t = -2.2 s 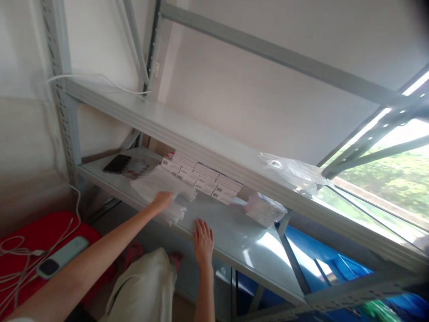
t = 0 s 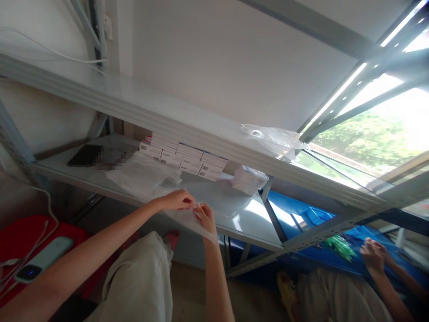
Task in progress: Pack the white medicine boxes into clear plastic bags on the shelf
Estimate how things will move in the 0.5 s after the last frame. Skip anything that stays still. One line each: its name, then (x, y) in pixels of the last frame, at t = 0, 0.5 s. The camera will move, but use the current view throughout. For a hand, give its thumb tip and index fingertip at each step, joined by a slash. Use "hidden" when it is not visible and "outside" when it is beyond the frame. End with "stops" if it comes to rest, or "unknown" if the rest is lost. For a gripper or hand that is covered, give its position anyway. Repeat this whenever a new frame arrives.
clear plastic bag: (193, 219) (194, 195)
left hand: (194, 207)/(185, 210) (177, 181)/(172, 183)
right hand: (197, 205)/(196, 209) (214, 210)/(216, 209)

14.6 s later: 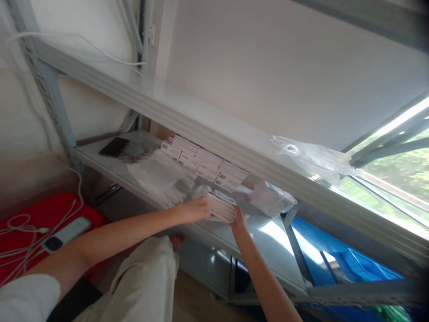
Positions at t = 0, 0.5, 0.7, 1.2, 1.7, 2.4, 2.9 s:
clear plastic bag: (216, 200) (219, 212) (222, 211) (220, 208) (219, 209) (218, 209) (220, 212)
left hand: (207, 214)/(207, 222) (203, 205)/(205, 207) (202, 209)/(205, 212) (196, 198)/(197, 199) (193, 213)/(192, 214) (190, 197)/(190, 199) (199, 209)/(196, 216)
right hand: (234, 202)/(239, 201) (234, 216)/(236, 205) (242, 222)/(237, 217) (245, 203)/(242, 206) (237, 218)/(238, 222) (240, 221)/(240, 212) (248, 224)/(242, 228)

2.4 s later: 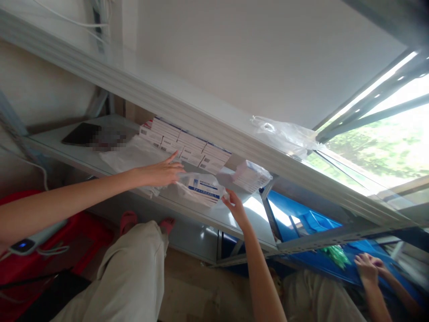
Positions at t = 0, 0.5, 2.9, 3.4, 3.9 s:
clear plastic bag: (201, 190) (203, 193) (197, 202) stops
left hand: (173, 181)/(174, 183) (183, 192)/(181, 199) unknown
right hand: (223, 199)/(223, 191) (229, 200)/(224, 204) (200, 205)/(199, 179) (202, 205)/(196, 183) (221, 197)/(222, 192)

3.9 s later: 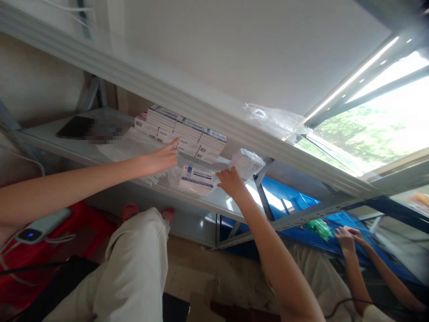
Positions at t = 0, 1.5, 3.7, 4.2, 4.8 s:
left hand: (171, 162)/(170, 169) (174, 193)/(181, 173) (183, 184)/(187, 168) stops

